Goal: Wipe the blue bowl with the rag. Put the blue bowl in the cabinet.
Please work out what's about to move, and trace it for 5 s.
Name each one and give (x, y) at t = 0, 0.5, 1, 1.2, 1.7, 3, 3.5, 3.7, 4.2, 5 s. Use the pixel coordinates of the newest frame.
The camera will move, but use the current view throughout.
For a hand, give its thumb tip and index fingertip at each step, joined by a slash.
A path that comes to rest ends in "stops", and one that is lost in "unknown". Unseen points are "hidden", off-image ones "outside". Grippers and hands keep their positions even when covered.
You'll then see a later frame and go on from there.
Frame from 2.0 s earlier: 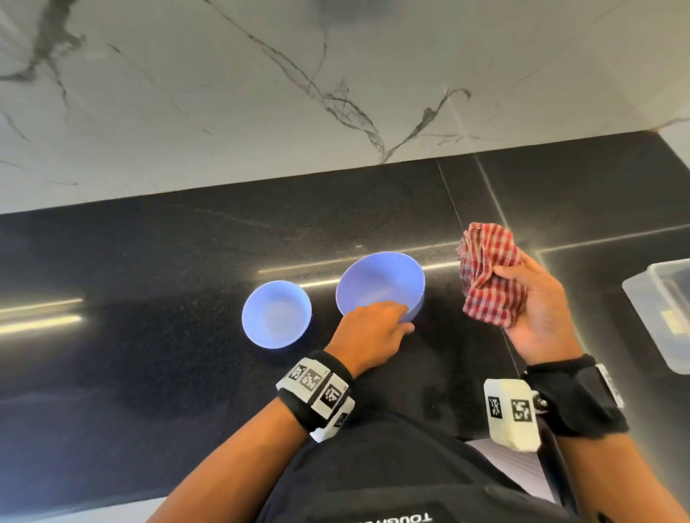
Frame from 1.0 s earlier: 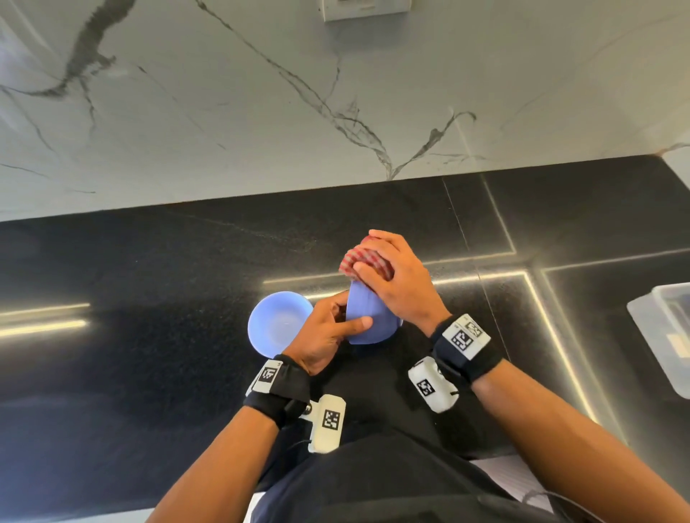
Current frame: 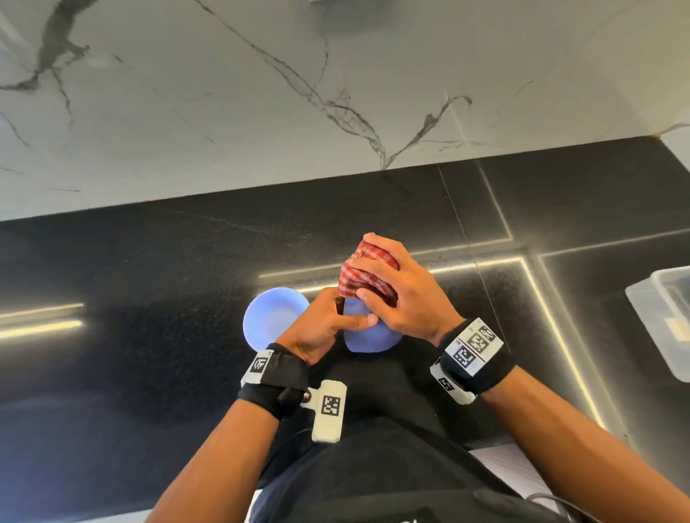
large blue bowl: (372, 320) (381, 309) (381, 308) (382, 317) (381, 306) (383, 264) (375, 262) (371, 260) (291, 191) hidden
red checkered rag: (368, 271) (397, 259) (403, 262) (387, 272) (392, 258) (429, 297) (434, 337) (422, 336) stops
left hand: (378, 313)/(380, 291) (380, 343)/(384, 319) (396, 308)/(395, 285) (390, 322)/(398, 294) (379, 338)/(381, 303) (384, 315)/(381, 291) (351, 329)/(383, 308) (331, 322)/(373, 310) (214, 280)/(229, 265) unknown
right hand: (361, 293)/(354, 259) (402, 261)/(392, 256) (393, 268)/(398, 245) (377, 289)/(377, 258) (393, 257)/(385, 260) (423, 257)/(411, 274) (431, 323)/(431, 299) (441, 311)/(463, 245) (383, 307)/(382, 213) unknown

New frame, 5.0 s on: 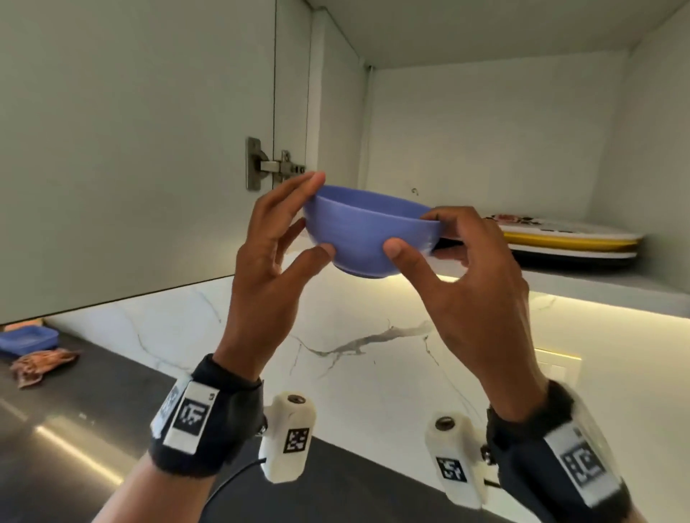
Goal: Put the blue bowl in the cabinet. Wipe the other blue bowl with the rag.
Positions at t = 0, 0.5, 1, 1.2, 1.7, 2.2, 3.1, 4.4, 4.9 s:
large blue bowl: (372, 230) (360, 197) (355, 212) (361, 209) (379, 207) (389, 208) hidden hidden hidden
left hand: (327, 244)/(313, 183) (316, 198)/(315, 152) (344, 221)/(342, 188) (346, 229)/(351, 194) (360, 225)/(368, 196) (370, 226)/(377, 200) outside outside outside
right hand: (398, 245)/(423, 219) (374, 191)/(406, 170) (369, 212)/(387, 182) (385, 230)/(392, 204) (386, 244)/(391, 243) (391, 257)/(392, 254) outside outside outside

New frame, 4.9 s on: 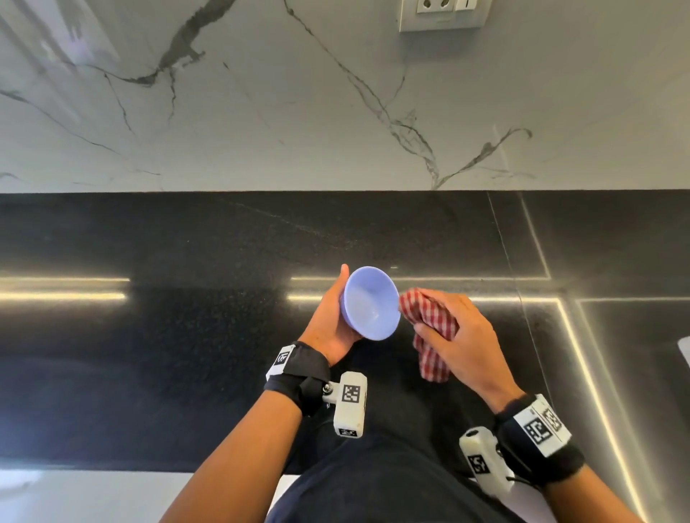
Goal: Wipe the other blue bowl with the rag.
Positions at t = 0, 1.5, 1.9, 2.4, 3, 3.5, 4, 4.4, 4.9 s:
small blue bowl: (370, 303) (369, 306) (362, 299) (361, 294) (353, 294) (344, 287) (356, 282) (377, 298) (374, 302)
red checkered rag: (429, 330) (376, 285) (366, 292) (371, 319) (365, 312) (416, 280) (379, 316) (419, 289) (395, 276)
left hand: (347, 269)/(377, 281) (374, 262)/(390, 262) (358, 271)/(380, 275) (363, 262)/(370, 270) (349, 264)/(360, 277) (334, 262)/(341, 273) (341, 257)/(345, 264) (362, 284)/(357, 285) (383, 302)/(373, 287)
right hand: (419, 325)/(423, 291) (386, 298)/(381, 281) (365, 290)/(361, 286) (365, 313)/(353, 304) (360, 297)/(358, 298) (430, 266)/(402, 257) (362, 313)/(362, 290) (405, 290)/(400, 268) (390, 298)/(388, 270)

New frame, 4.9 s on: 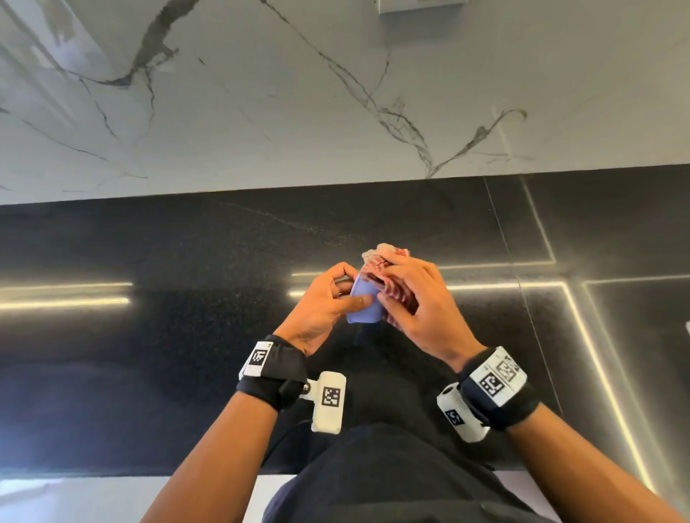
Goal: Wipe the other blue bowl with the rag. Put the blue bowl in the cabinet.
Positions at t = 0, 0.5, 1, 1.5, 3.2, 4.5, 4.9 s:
small blue bowl: (367, 299) (385, 267) (387, 279) (416, 259) (376, 303) hidden hidden
red checkered rag: (385, 272) (409, 270) (404, 257) (429, 282) (453, 339) hidden hidden
left hand: (375, 299)/(366, 284) (380, 299)/(363, 286) (397, 268)/(406, 249) (413, 299)/(424, 258) (368, 350)/(394, 328) unknown
right hand: (382, 295)/(378, 266) (417, 232)/(391, 233) (418, 248)/(405, 230) (453, 238)/(406, 231) (435, 319)/(438, 275) unknown

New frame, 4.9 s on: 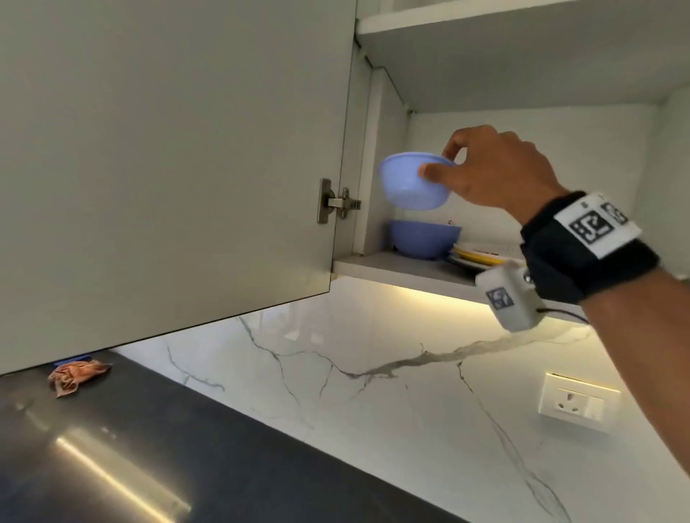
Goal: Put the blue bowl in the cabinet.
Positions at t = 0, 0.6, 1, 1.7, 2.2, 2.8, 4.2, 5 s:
stack of plates with floral top plate: (491, 257) (491, 257) (491, 257) (491, 257) (491, 257) (530, 267) (564, 214) (545, 206)

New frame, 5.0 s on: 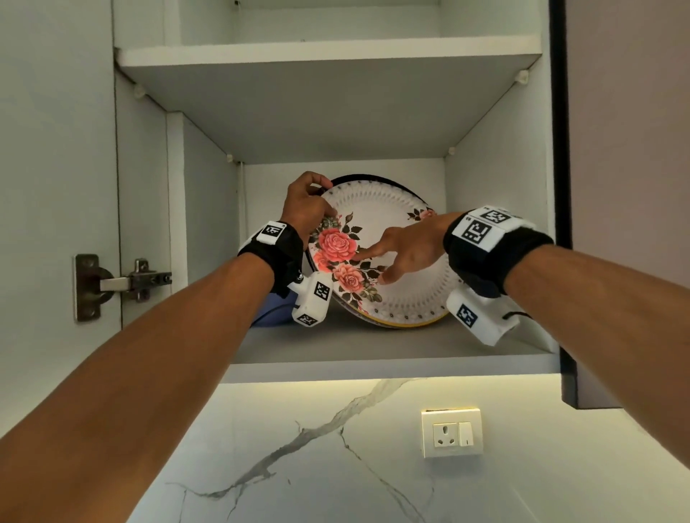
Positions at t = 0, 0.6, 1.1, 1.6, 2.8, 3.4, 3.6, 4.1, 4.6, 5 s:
large blue bowl: (275, 308) (275, 308) (275, 308) (275, 308) (275, 308) (275, 308) (275, 308) (268, 305) (268, 302) (290, 283)
stack of plates with floral top plate: (381, 251) (381, 250) (376, 241) (376, 240) (378, 240) (383, 239) (388, 239) (401, 238) stops
left hand: (330, 220)/(331, 191) (327, 219)/(334, 199) (323, 219)/(336, 199) (329, 226)/(330, 202) (331, 215)/(331, 203) (324, 234)/(322, 234) (305, 277)/(293, 274) (280, 299)/(272, 294) (283, 298)/(284, 280) (284, 260)/(279, 256)
right hand: (379, 279)/(357, 254) (385, 281)/(357, 251) (379, 279)/(361, 249) (368, 278)/(358, 247) (368, 289)/(358, 257) (348, 278)/(335, 248) (340, 279)/(324, 246) (353, 281)/(327, 246) (360, 297)/(335, 254) (341, 315)/(323, 241)

